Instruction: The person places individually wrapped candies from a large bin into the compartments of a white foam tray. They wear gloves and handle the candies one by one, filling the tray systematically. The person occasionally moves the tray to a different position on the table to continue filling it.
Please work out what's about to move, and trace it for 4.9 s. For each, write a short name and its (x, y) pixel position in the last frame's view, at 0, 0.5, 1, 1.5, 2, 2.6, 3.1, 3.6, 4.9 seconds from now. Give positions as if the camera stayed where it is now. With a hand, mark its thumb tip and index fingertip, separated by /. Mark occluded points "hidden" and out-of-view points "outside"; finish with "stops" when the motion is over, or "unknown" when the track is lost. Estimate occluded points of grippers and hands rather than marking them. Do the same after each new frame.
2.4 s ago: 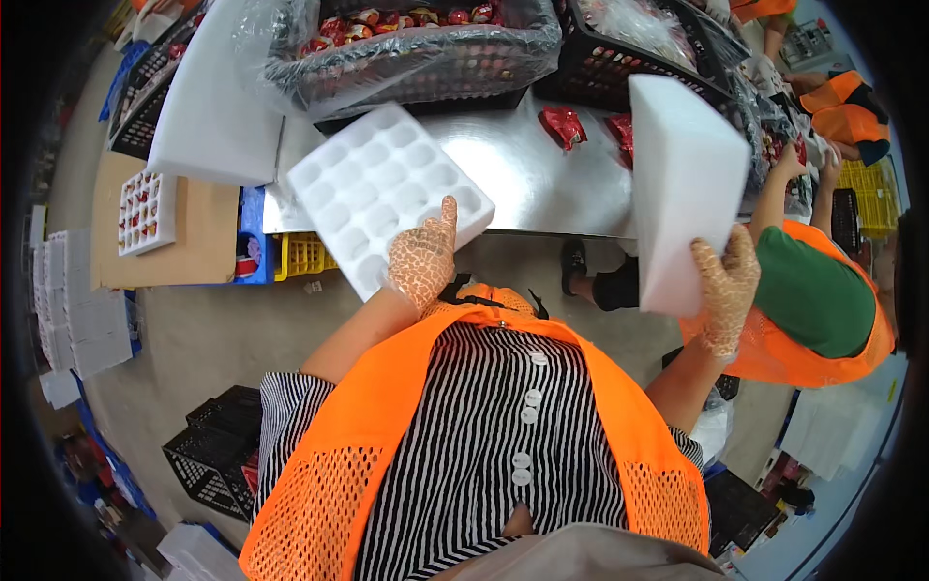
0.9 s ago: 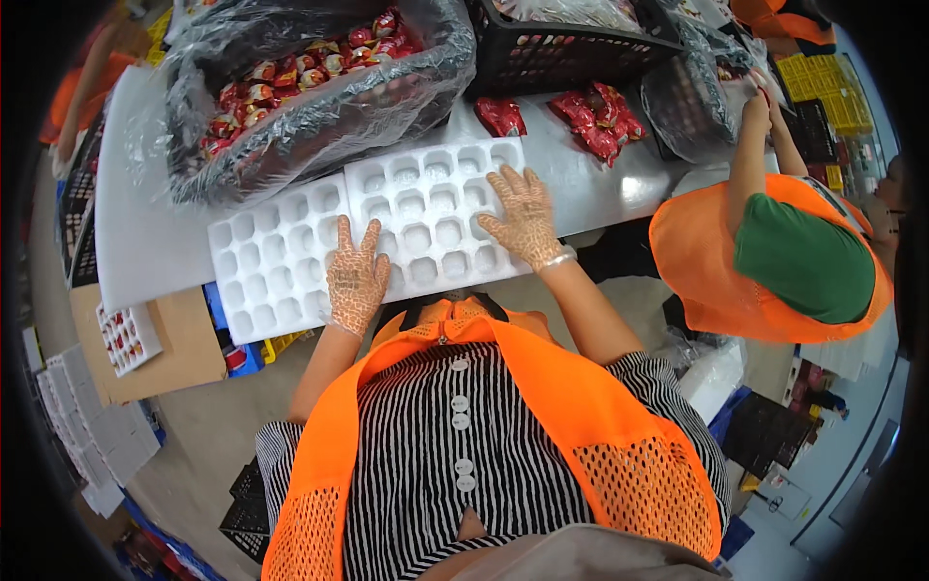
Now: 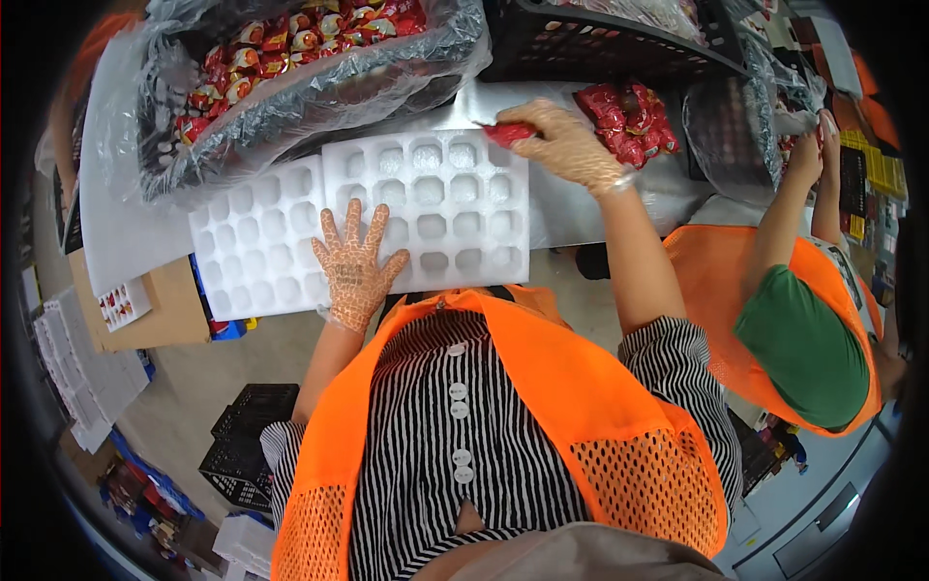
red wrapped candy: (508, 134) (494, 157) hidden hidden hidden hidden hidden hidden hidden
red wrapped candy: hidden hidden (628, 151) (603, 150) (581, 172) (445, 143) (453, 143) (453, 153) hidden
red wrapped candy: hidden hidden hidden (607, 107) (581, 112) (364, 184) (363, 147) (358, 154) hidden
left hand: (402, 255)/(383, 208) (401, 260)/(383, 212) (387, 264)/(373, 216) (580, 146)/(587, 138) (574, 116)/(584, 97) (352, 198)/(338, 177) (358, 161)/(338, 143) (362, 168)/(352, 158) (607, 115)/(620, 110)
right hand: (517, 146)/(505, 117) (499, 173)/(492, 153) (485, 156)/(483, 151) (599, 165)/(621, 153) (579, 185)/(597, 180) (462, 163)/(455, 144) (471, 153)/(466, 134) (461, 162)/(456, 149) (600, 216)/(604, 196)

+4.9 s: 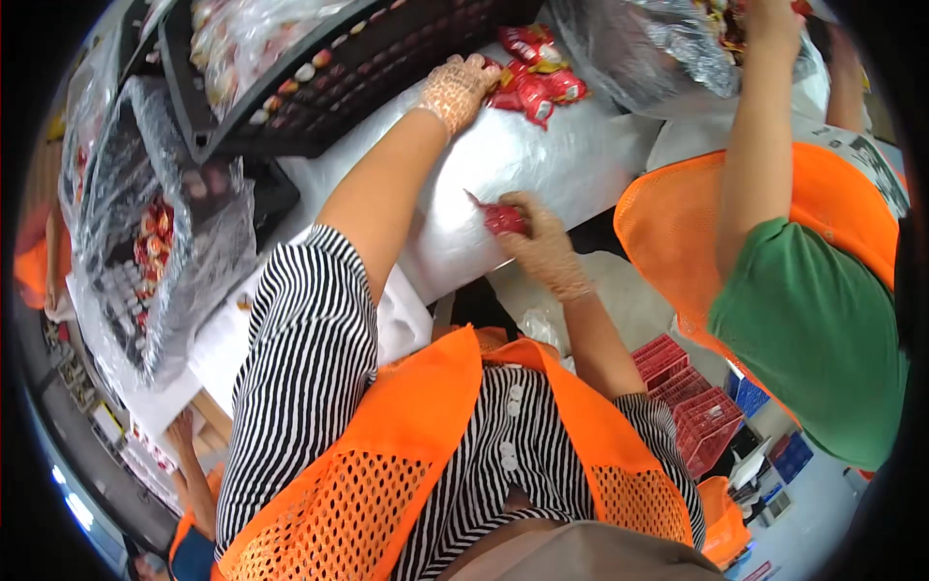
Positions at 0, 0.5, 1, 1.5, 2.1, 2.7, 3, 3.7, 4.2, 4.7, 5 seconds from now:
red wrapped candy: (502, 218) (281, 276) (280, 284) (281, 280) stops
red wrapped candy: (493, 76) (223, 320) (265, 282) (264, 287) stops
red wrapped candy: hidden hidden hidden (519, 91) (462, 120) (401, 176) (275, 290) (254, 326) (281, 308) (273, 317) (267, 324)
red wrapped candy: hidden hidden hidden (482, 119) (482, 119) (469, 140) (333, 271) (333, 288) (351, 270) (364, 256) (364, 256)
red wrapped candy: hidden hidden hidden hidden hidden hidden hidden (539, 81) (539, 81) (521, 89) (533, 161)
left hand: (477, 91)/(494, 74) (234, 325)/(225, 302) (279, 283)/(262, 267) (287, 266)/(288, 252) (431, 201)/(438, 173) (426, 181)/(408, 150) (256, 270)/(276, 264) (265, 326)/(248, 313) (286, 316)/(282, 311) (365, 207)/(365, 200) (483, 107)/(495, 93)
right hand: (499, 229)/(498, 201) (312, 278)/(313, 251) (293, 272)/(293, 262) (295, 267)/(297, 261) (476, 135)/(500, 113) (483, 173)/(472, 133) (423, 196)/(427, 191) (372, 268)/(370, 230) (370, 252)/(375, 240) (523, 93)/(547, 83) (537, 168)/(561, 150)

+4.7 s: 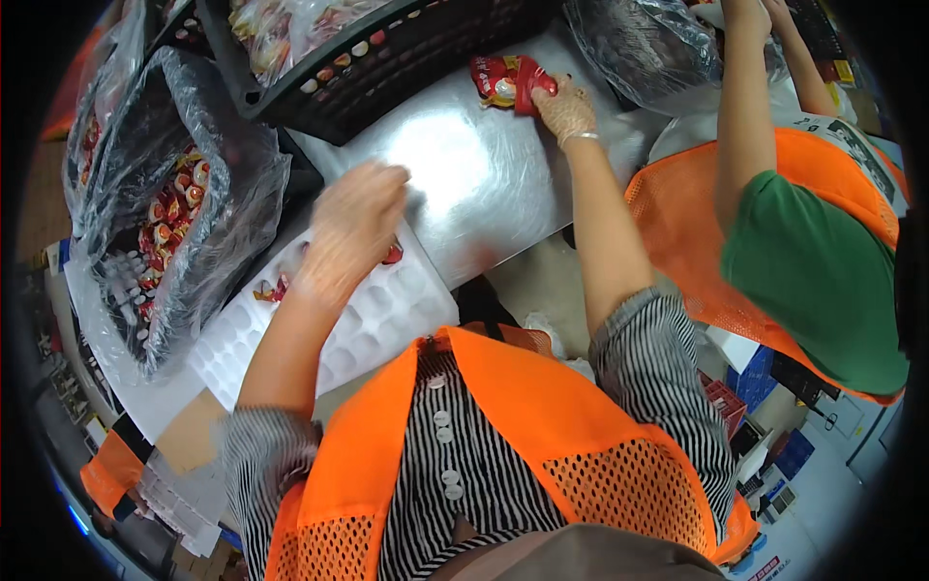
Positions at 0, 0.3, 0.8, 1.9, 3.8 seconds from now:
red wrapped candy: (534, 87) (550, 153) (420, 241) (371, 247) hidden
red wrapped candy: (496, 80) (499, 69) (272, 260) (315, 288) (306, 306)
left hand: (398, 189)/(397, 183) (502, 102)/(512, 89) (267, 267)/(268, 244) (336, 306)/(337, 296) (126, 380)/(134, 324)
right hand: (537, 90)/(557, 82) (554, 160)/(575, 143) (437, 239)/(425, 193) (385, 266)/(379, 260) (286, 318)/(281, 271)

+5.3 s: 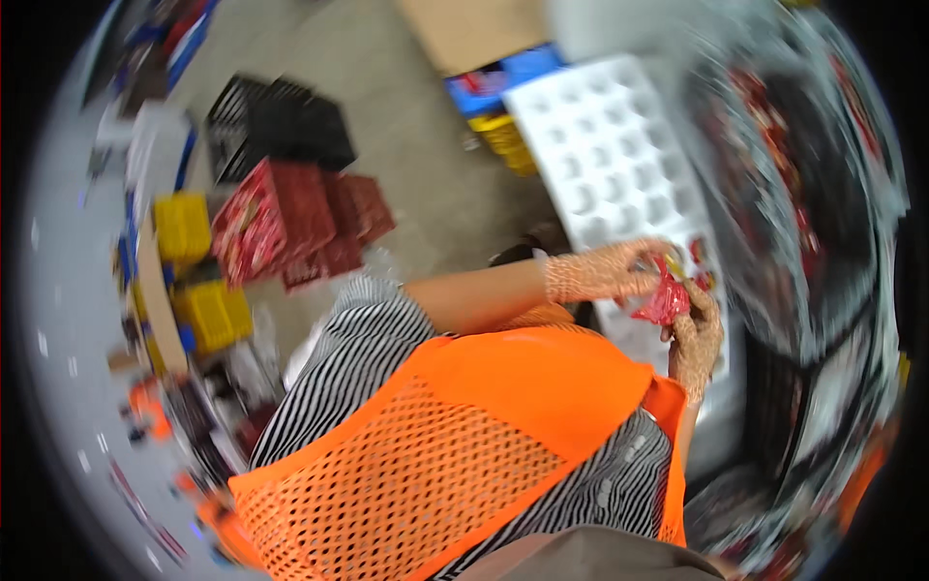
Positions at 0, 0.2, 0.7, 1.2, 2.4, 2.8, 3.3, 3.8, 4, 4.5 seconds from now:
red wrapped candy: (665, 298) (558, 256) hidden hidden hidden hidden hidden hidden hidden hidden
red wrapped candy: hidden hidden hidden hidden (776, 178) (813, 133) (699, 201) (683, 254) (677, 252) (657, 308)
red wrapped candy: hidden hidden hidden hidden hidden (779, 210) (762, 315) (687, 309) (687, 311) (688, 317)
left hand: (657, 287)/(667, 257) (558, 247)/(575, 229) (252, 209)/(265, 206) (711, 43)/(722, 34) (763, 165)/(770, 170) (815, 115)/(816, 127) (680, 184)/(682, 194) (672, 230)/(662, 242) (670, 237)/(658, 241) (639, 308)/(648, 295)
right hand: (678, 308)/(682, 286) (578, 274)/(580, 233) (642, 277)/(643, 251) (827, 225)/(825, 219) (775, 254)/(779, 231) (755, 241)/(755, 219) (736, 333)/(748, 315) (668, 314)/(678, 316) (668, 313)/(668, 312) (685, 352)/(692, 345)

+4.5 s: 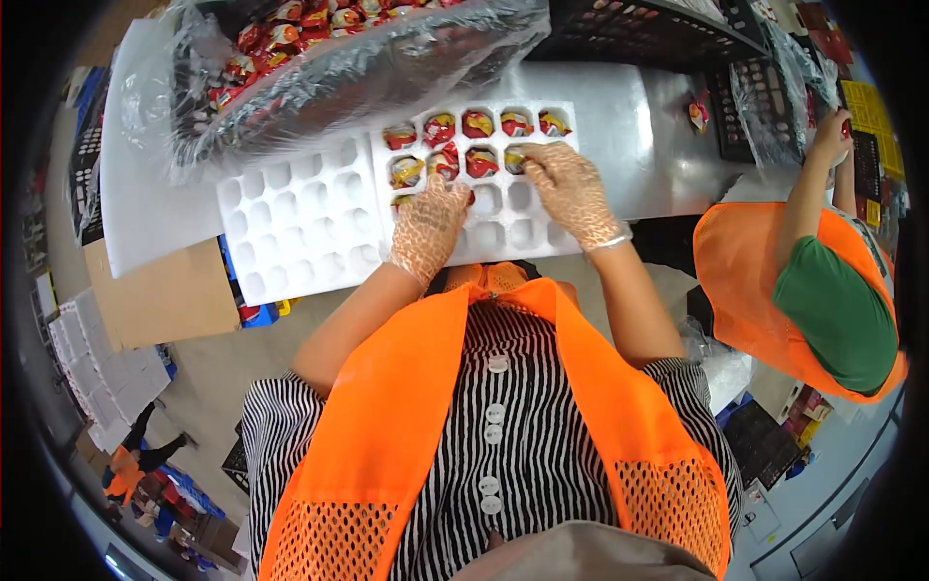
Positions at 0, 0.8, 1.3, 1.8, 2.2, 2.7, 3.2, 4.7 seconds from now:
red wrapped candy: (464, 196) (454, 201) (447, 205) stops
red wrapped candy: hidden hidden hidden (304, 2) (270, 14) (482, 197) (492, 198) (485, 200)
red wrapped candy: hidden hidden hidden (381, 3) (447, 52) (564, 175) (534, 192) hidden
red wrapped candy: hidden hidden hidden hidden hidden hidden (681, 102) (519, 166)
red wrapped candy: hidden hidden hidden hidden hidden hidden (711, 113) (569, 112)
left hand: (466, 211)/(456, 196) (460, 215)/(459, 207) (283, 61)/(303, 40) (296, 20)/(299, 16) (221, 33)/(256, 2) (469, 217)/(461, 188) (478, 200)/(485, 194) (463, 201)/(467, 192)
right hand: (529, 165)/(527, 150) (503, 162)/(506, 149) (376, 10)/outside (388, 12)/outside (375, 11)/(358, 4) (575, 190)/(567, 157) (547, 207)/(542, 191) (520, 179)/(520, 127)

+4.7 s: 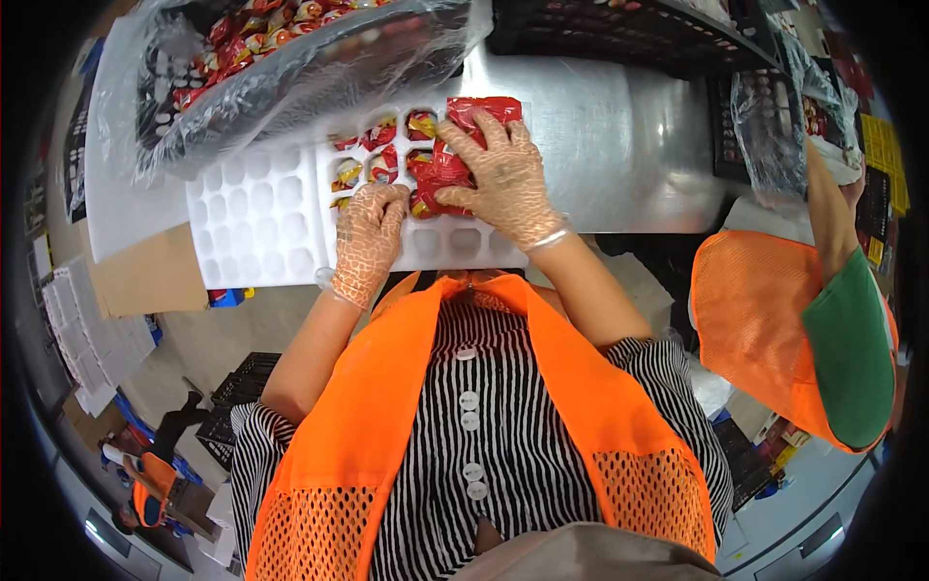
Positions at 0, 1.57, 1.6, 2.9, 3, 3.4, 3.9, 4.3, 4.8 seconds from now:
red wrapped candy: (440, 174) (382, 200) (368, 206) hidden hidden (350, 242) stops
red wrapped candy: (483, 119) (435, 226) (433, 231) (447, 204) (446, 202) (450, 206) hidden hidden hidden
left hand: (398, 204)/(403, 194) (381, 213)/(363, 183) (370, 214)/(352, 187) (374, 225)/(376, 219) (371, 225)/(369, 221) (249, 124)/(254, 107) (229, 102)/(229, 81) (253, 68)/(248, 60) (245, 81)/(239, 75)
right hand: (456, 184)/(457, 130) (455, 217)/(461, 184) (461, 226)/(458, 189) (469, 190)/(472, 187) (467, 195)/(469, 189) (464, 203)/(471, 199) (458, 210)/(464, 207) (454, 208)/(458, 206) (462, 210)/(462, 208)

